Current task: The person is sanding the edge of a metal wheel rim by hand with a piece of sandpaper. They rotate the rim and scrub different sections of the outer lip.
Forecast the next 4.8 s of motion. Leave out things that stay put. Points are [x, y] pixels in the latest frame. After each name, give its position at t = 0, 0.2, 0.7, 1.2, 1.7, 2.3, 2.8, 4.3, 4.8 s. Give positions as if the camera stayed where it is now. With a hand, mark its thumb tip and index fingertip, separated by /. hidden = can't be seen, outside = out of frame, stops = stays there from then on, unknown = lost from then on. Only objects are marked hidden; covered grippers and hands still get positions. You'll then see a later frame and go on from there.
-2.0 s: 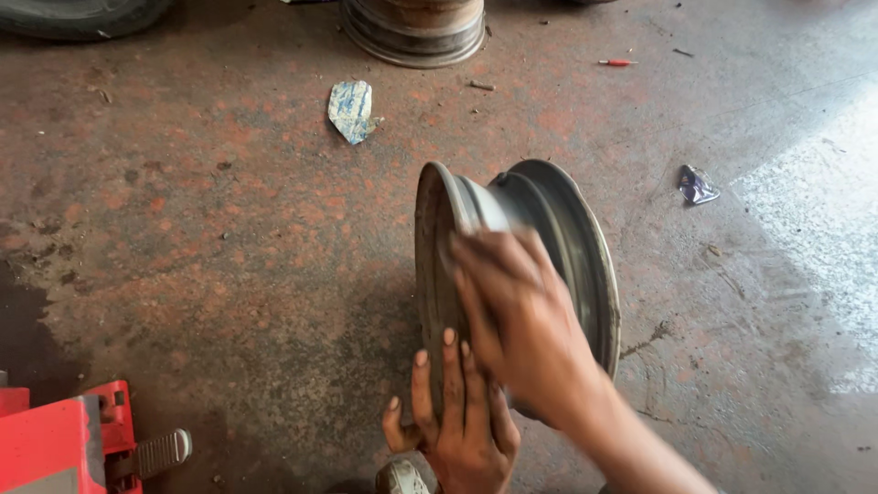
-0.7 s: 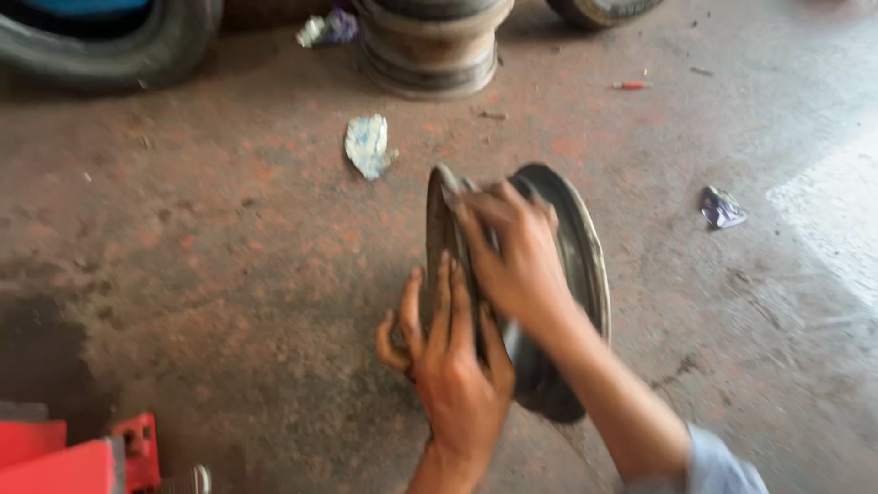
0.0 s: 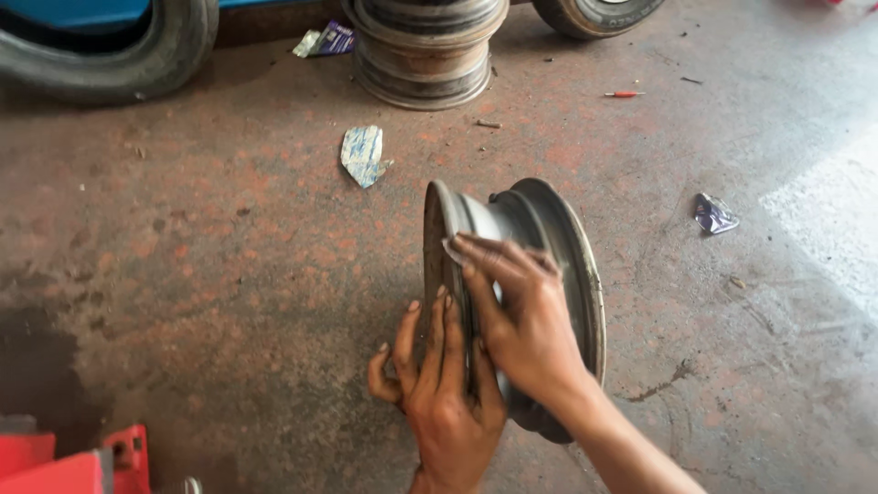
silver and black metal wheel rim: [514, 299] [517, 299] [503, 301] [489, 293] [492, 290] [495, 295] [499, 296] [502, 303] [503, 304]
small piece of sandpaper: [451, 248] [453, 224] [434, 228] [437, 241] [435, 266] [444, 242] [443, 283] [446, 254] [451, 274]
left hand: [481, 341]/[453, 301] [479, 326]/[452, 289] [471, 319]/[446, 287] [468, 298]/[443, 265] [471, 301]/[445, 271] [476, 314]/[453, 289] [483, 349]/[452, 311] [484, 369]/[465, 344] [482, 360]/[461, 336]
right hand: [466, 274]/[452, 245] [473, 246]/[458, 224] [452, 249]/[441, 222] [454, 256]/[442, 230] [454, 290]/[439, 258] [463, 260]/[454, 238] [458, 302]/[446, 267] [471, 262]/[445, 242] [488, 299]/[453, 272]

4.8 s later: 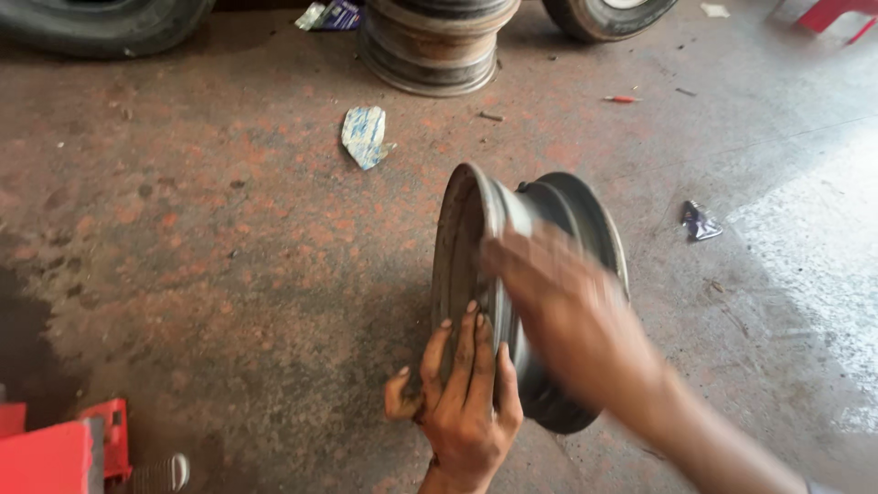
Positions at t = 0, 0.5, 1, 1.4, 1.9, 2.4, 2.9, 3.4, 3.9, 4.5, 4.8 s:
small piece of sandpaper: [484, 257] [479, 229] [482, 261] [476, 284] [486, 254] [486, 245] [485, 271] [488, 307] [488, 290] [483, 287] [478, 282]
left hand: [504, 346]/[484, 320] [497, 343]/[477, 315] [508, 344]/[482, 306] [507, 338]/[484, 309] [498, 341]/[478, 310] [497, 344]/[475, 312] [504, 345]/[479, 316] [506, 330]/[483, 300] [510, 328]/[484, 297] [513, 320]/[491, 293] [512, 321]/[494, 297]
right hand: [520, 284]/[488, 254] [506, 270]/[495, 227] [498, 299]/[489, 248] [493, 319]/[482, 266] [510, 289]/[503, 256] [509, 281]/[503, 245] [502, 298]/[496, 263] [499, 332]/[489, 292] [500, 316]/[490, 271] stops

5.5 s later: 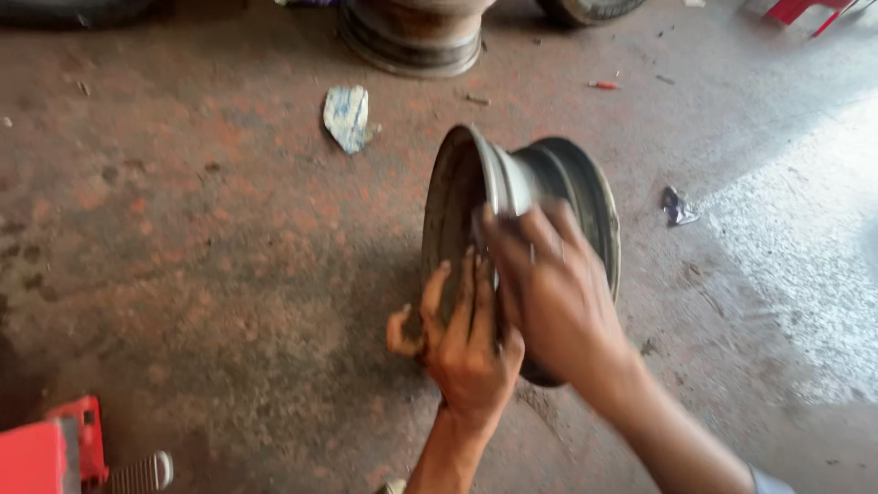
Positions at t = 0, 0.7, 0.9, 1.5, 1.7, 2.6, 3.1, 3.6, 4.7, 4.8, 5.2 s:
small piece of sandpaper: [480, 224] [484, 224] [480, 258] [476, 231] [474, 160] [489, 159] [476, 269] [482, 260] [473, 213] [481, 243] [467, 210]
left hand: [506, 297]/[486, 263] [497, 298]/[479, 273] [496, 305]/[473, 273] [510, 289]/[475, 250] [496, 295]/[471, 262] [489, 339]/[467, 309] [505, 310]/[475, 282] [497, 310]/[468, 282] [496, 318]/[470, 289] [498, 323]/[471, 290] [490, 309]/[471, 281]
right hand: [507, 263]/[488, 213] [505, 243]/[491, 214] [505, 270]/[479, 246] [499, 232]/[487, 210] [490, 180]/[490, 177] [503, 181]/[499, 179] [495, 275]/[483, 233] [493, 276]/[483, 237] [497, 255]/[483, 220] [502, 253]/[483, 218] [495, 256]/[482, 214]

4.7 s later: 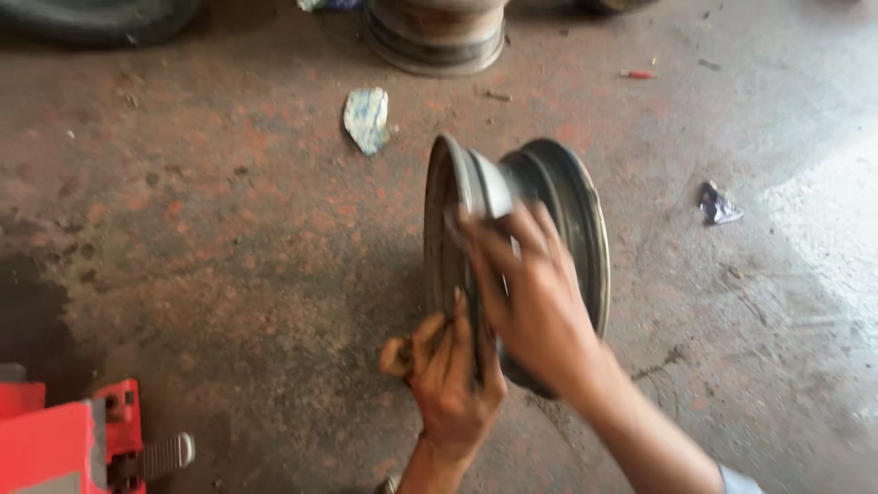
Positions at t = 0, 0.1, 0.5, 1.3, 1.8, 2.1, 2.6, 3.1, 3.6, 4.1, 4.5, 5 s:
silver and black metal wheel rim: [516, 263] [513, 256] [507, 258] [497, 255] [501, 251] [503, 251] [502, 252] [494, 268] [508, 279] stops
small piece of sandpaper: [454, 222] [461, 251] [450, 219] [464, 198] [461, 242] [456, 228] [462, 245] [451, 207] [456, 205] [454, 260] [454, 174] [448, 278]
left hand: [486, 323]/[460, 294] [488, 328]/[460, 295] [480, 313]/[461, 286] [496, 298]/[474, 266] [503, 298]/[479, 264] [501, 301]/[478, 269] [500, 300]/[478, 267] [477, 313]/[453, 264] [472, 318]/[445, 272] [482, 331]/[450, 283] [473, 333]/[451, 290] [482, 353]/[442, 307]
right hand: [478, 262]/[464, 228] [482, 261]/[463, 227] [478, 263]/[465, 223] [483, 231]/[472, 196] [473, 260]/[457, 217] [471, 252]/[460, 215] [475, 253]/[464, 222] [478, 252]/[471, 229] [478, 227]/[470, 206] [473, 263]/[458, 232] [471, 204]/[470, 195] [464, 289]/[452, 257]

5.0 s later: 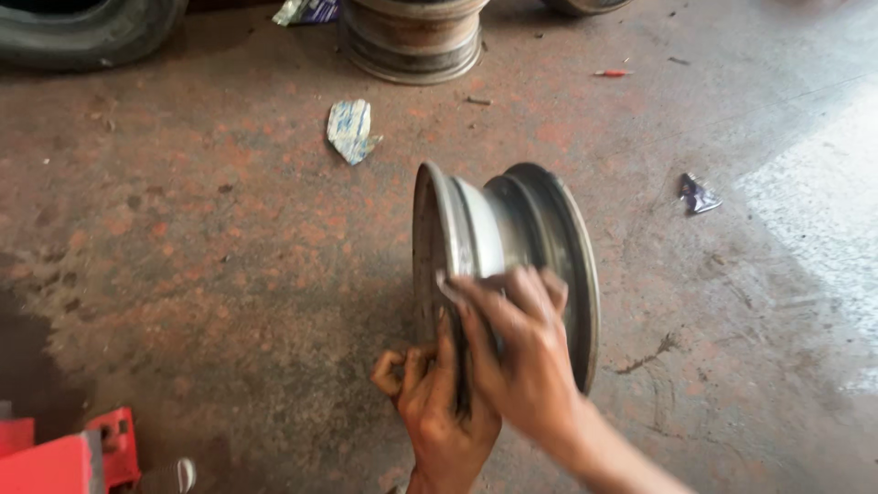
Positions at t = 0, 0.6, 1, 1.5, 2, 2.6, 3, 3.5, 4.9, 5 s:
silver and black metal wheel rim: [505, 285] [498, 283] [500, 282] [503, 288] [514, 285] [531, 305] [532, 296] [509, 322] [555, 269] [553, 271]
small piece of sandpaper: [447, 285] [453, 246] [441, 211] [452, 208] [461, 266] [523, 182] [678, 401] [625, 452] [525, 264] [506, 261]
left hand: [484, 358]/[441, 314] [480, 330]/[451, 293] [481, 331]/[454, 294] [484, 345]/[461, 308] [484, 362]/[457, 323] [478, 371]/[451, 336] [481, 347]/[460, 309] [479, 196]/[451, 199] [492, 314]/[458, 269] [483, 321]/[459, 273]
right hand: [464, 296]/[451, 264] [466, 264]/[454, 223] [467, 257]/[449, 223] [473, 234]/[464, 210] [481, 279]/[480, 250] [548, 205]/[534, 181] [697, 430]/[675, 375] [635, 467]/[638, 427] [537, 290]/[545, 259] [517, 294]/[517, 257]

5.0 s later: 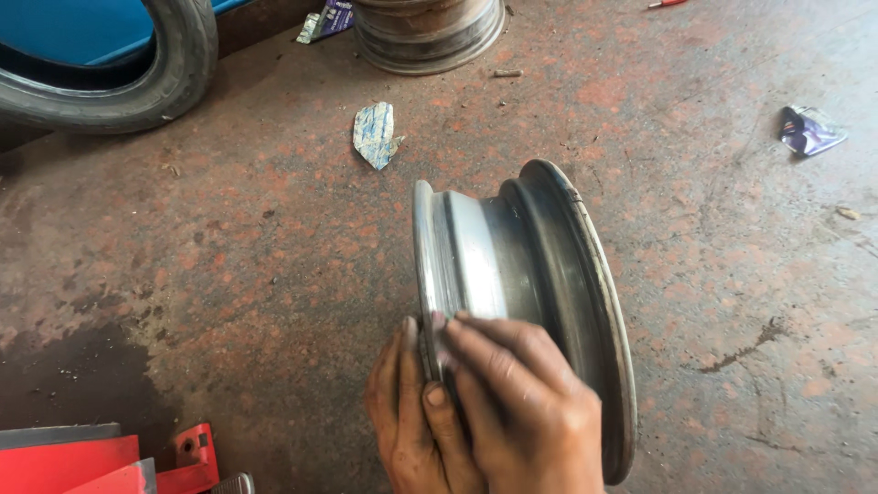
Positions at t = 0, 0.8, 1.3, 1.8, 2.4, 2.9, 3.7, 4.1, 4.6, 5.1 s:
silver and black metal wheel rim: [521, 318] [510, 323] [494, 329] [474, 332] [453, 320] [443, 321] [444, 319] [451, 304] [426, 335] [432, 353]
small piece of sandpaper: [442, 327] [420, 298] [406, 287] [381, 265] [383, 286] [378, 315] [375, 328] [357, 265] [343, 284] [362, 307]
left hand: [434, 391]/[417, 332] [444, 413]/[419, 378] [452, 415]/[418, 388] [440, 397]/[408, 367] [432, 379]/[402, 352] [431, 375]/[406, 349] [432, 378]/[408, 350] [445, 382]/[418, 354] [423, 402]/[390, 362] [409, 389]/[379, 363]
right hand: [460, 362]/[452, 322] [431, 321]/[421, 291] [417, 306]/[407, 282] [400, 285]/[387, 261] [418, 323]/[386, 285] [417, 354]/[367, 330] [406, 384]/[359, 348] [392, 288]/[363, 262] [394, 333]/[360, 297] [418, 358]/[356, 323]

